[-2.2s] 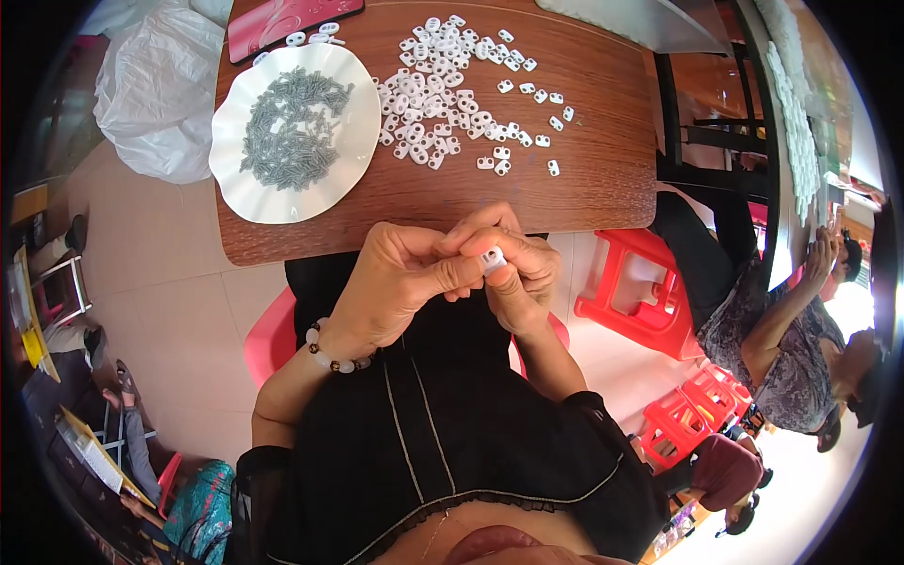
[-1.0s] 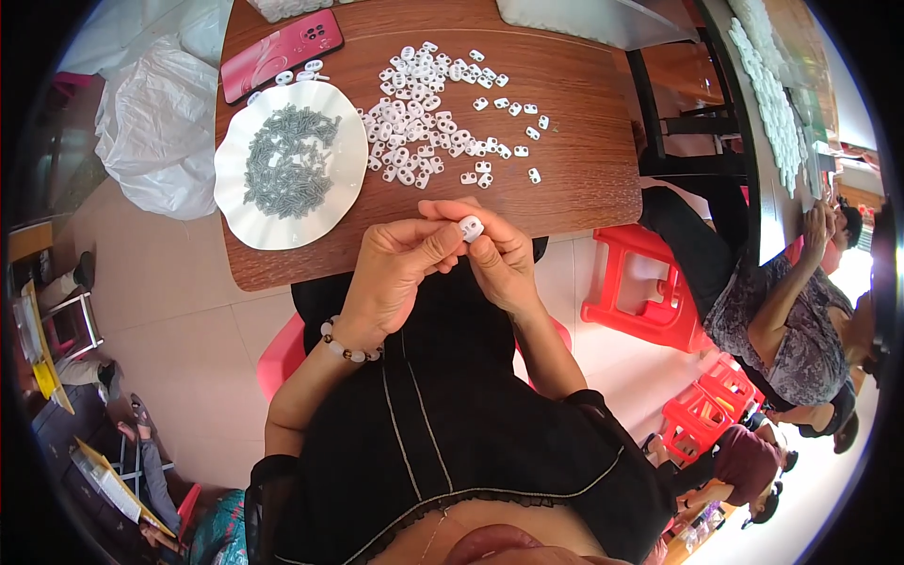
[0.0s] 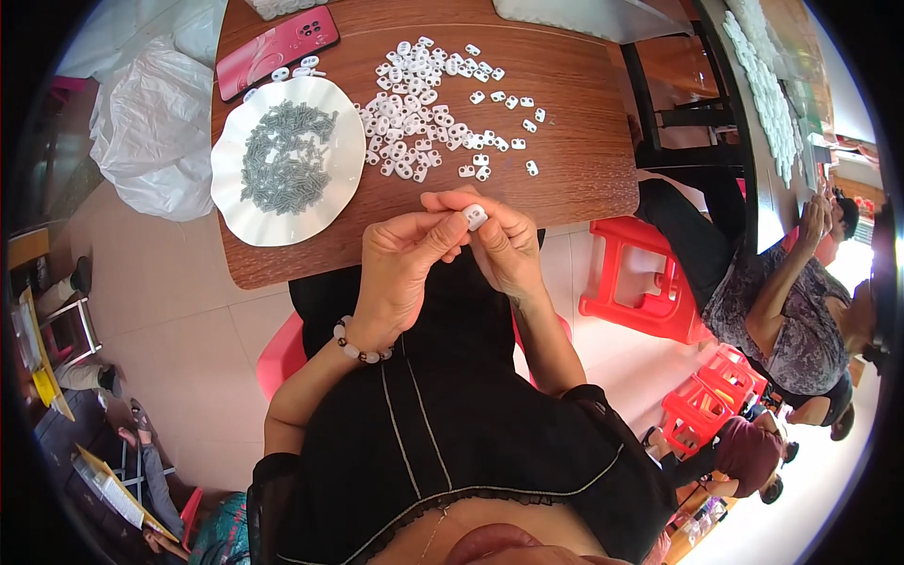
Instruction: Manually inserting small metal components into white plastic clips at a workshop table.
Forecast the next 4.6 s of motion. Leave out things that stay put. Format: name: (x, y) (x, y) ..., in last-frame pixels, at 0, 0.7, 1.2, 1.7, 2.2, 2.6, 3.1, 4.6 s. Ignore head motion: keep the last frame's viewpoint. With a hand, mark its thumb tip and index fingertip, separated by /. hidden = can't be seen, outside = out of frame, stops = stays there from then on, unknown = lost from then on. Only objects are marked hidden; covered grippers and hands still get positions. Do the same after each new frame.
white plastic clip housing: (475, 216) (474, 218) (478, 222) (512, 202) (513, 209) (511, 213) (505, 206) (484, 199)
left hand: (457, 220)/(469, 218) (455, 220)/(467, 227) (457, 224)/(471, 223) (490, 211)/(503, 211) (499, 222)/(511, 218) (500, 224)/(511, 218) (495, 221)/(507, 215) (482, 210)/(491, 204)
right hand: (493, 224)/(445, 200) (491, 223)/(451, 202) (489, 231)/(454, 199) (520, 209)/(496, 178) (533, 211)/(494, 191) (530, 213)/(495, 194) (523, 206)/(489, 190) (500, 201)/(472, 190)

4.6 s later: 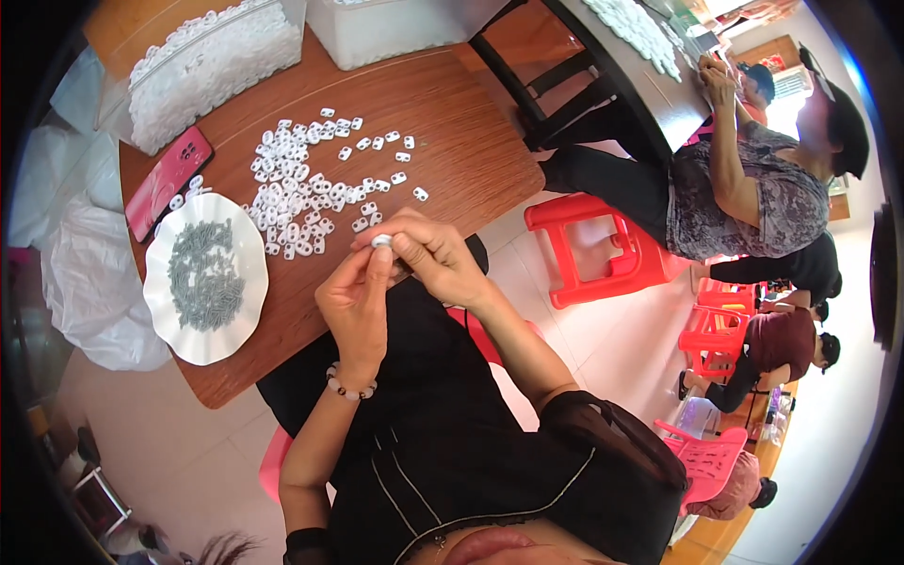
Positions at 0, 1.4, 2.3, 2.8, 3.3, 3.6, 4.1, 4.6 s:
white plastic clip housing: (381, 242) (416, 256) (415, 254) (415, 254) (412, 253) (414, 252) (413, 254) (414, 262)
thin pick tool: hidden hidden (423, 262) (423, 261) (421, 260) (422, 257) (454, 226) hidden
left hand: (384, 252)/(391, 243) (410, 268)/(413, 261) (411, 270)/(408, 264) (413, 270)/(410, 265) (414, 269)/(408, 265) (414, 269)/(410, 266) (412, 266)/(413, 262) (411, 269)/(413, 273)
right hand: (395, 236)/(369, 237) (539, 163)/(526, 152) (444, 274)/(453, 266) (445, 272)/(446, 263) (443, 273)/(437, 261) (440, 272)/(434, 262) (487, 222)/(489, 223) (656, 65)/(657, 66)

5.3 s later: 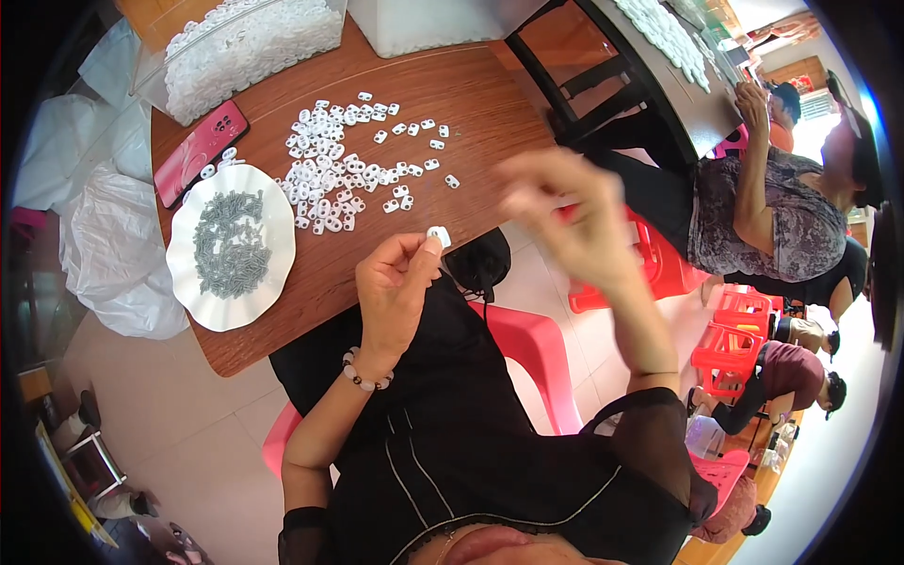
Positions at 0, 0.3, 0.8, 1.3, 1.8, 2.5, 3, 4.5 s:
white plastic clip housing: (438, 237) (436, 230) (435, 156) (390, 135) (387, 208) (393, 214) (393, 211) (401, 212)
left hand: (436, 244)/(441, 246) (433, 241)/(439, 237) (400, 220)/(407, 232) (366, 205)/(381, 204) (371, 218)/(390, 216) (379, 221)/(390, 231) (380, 219)/(391, 222) (388, 218)/(399, 224)
right hand: (520, 196)/(520, 171) (434, 247)/(434, 237) (444, 147)/(445, 156) (400, 125)/(400, 127) (394, 221)/(384, 193) (404, 228)/(387, 195) (404, 224)/(383, 188) (411, 227)/(390, 182)

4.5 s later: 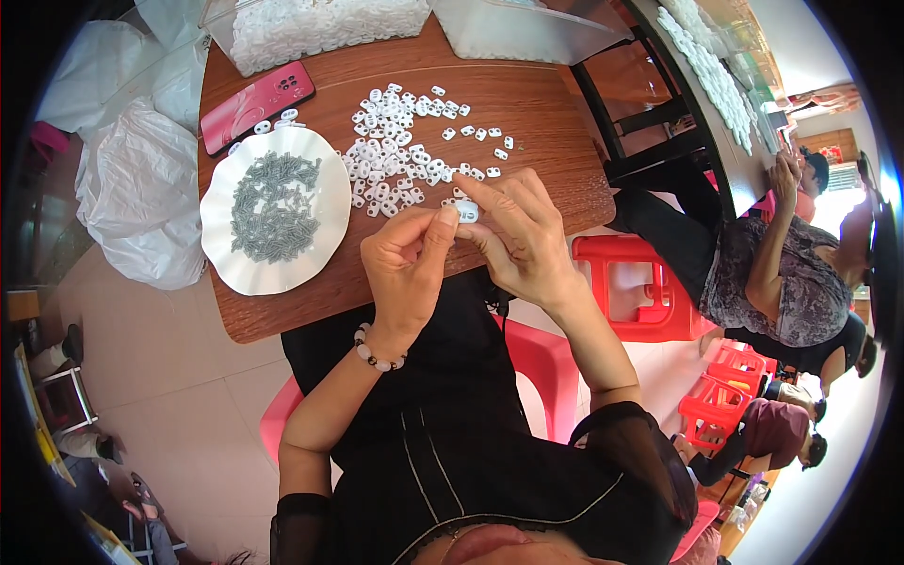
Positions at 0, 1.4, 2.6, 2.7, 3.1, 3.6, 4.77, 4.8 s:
left hand: (452, 215)/(458, 223) (444, 214)/(442, 244) (442, 213)/(444, 242) (443, 213)/(445, 241) (443, 215)/(444, 242) (444, 213)/(446, 240) (444, 221)/(443, 249) (443, 221)/(443, 249)
right hand: (471, 228)/(464, 181) (442, 142)/(438, 130) (475, 130)/(472, 124) (487, 119)/(483, 114) (508, 128)/(509, 120) (444, 154)/(436, 130) (411, 147)/(393, 136) (411, 147)/(394, 136)

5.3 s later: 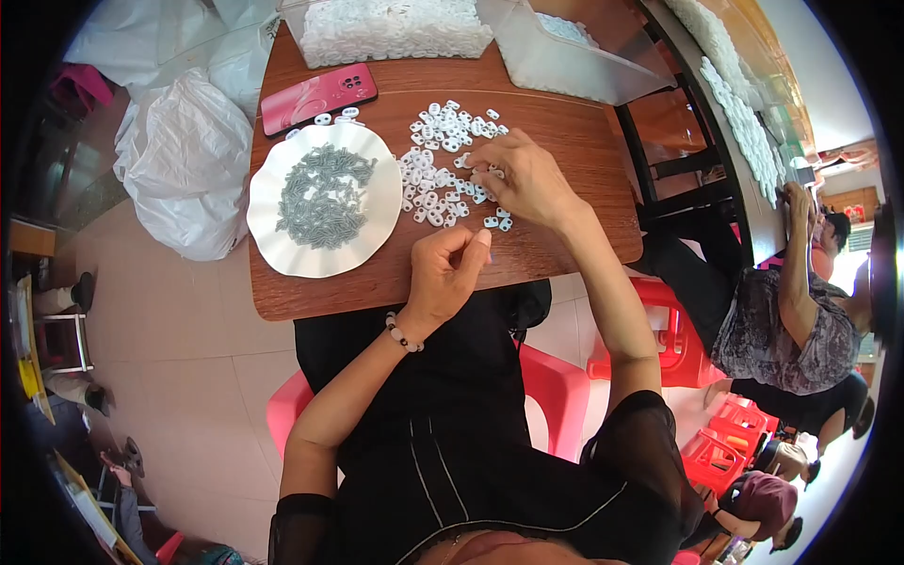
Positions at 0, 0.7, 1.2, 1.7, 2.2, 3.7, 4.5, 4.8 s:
small white two-hole plastic insert: hidden hidden hidden (474, 275) (470, 261) (438, 241) (347, 172) (347, 177)
left hand: (483, 238)/(478, 263) (444, 212)/(461, 222) (470, 236)/(479, 249) (464, 268)/(467, 268) (462, 264)/(464, 260) (324, 162)/(327, 159) (326, 182)/(328, 159) (332, 182)/(336, 161)
right hand: (483, 178)/(476, 164) (479, 206)/(489, 197) (512, 258)/(506, 247) (480, 262)/(474, 256) (473, 269)/(475, 268) (445, 244)/(448, 243) (351, 179)/(357, 179) (352, 188)/(358, 182)

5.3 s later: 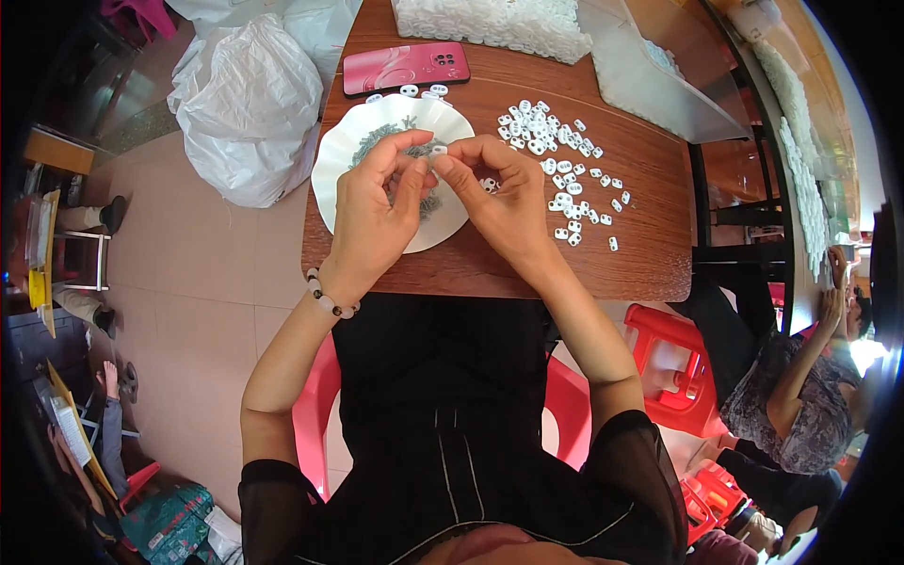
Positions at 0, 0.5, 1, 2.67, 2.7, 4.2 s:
small white two-hole plastic insert: (439, 150) (436, 148) (449, 145) (549, 263) (548, 263) (535, 272)
left hand: (426, 165)/(430, 140) (425, 168)/(426, 137) (420, 167)/(421, 153) (533, 267)/(535, 263) (532, 268)/(534, 264) (525, 273)/(522, 278)
right hand: (443, 165)/(445, 161) (439, 163)/(439, 161) (452, 156)/(453, 149) (554, 271)/(550, 271) (554, 271)/(549, 271) (542, 280)/(544, 284)

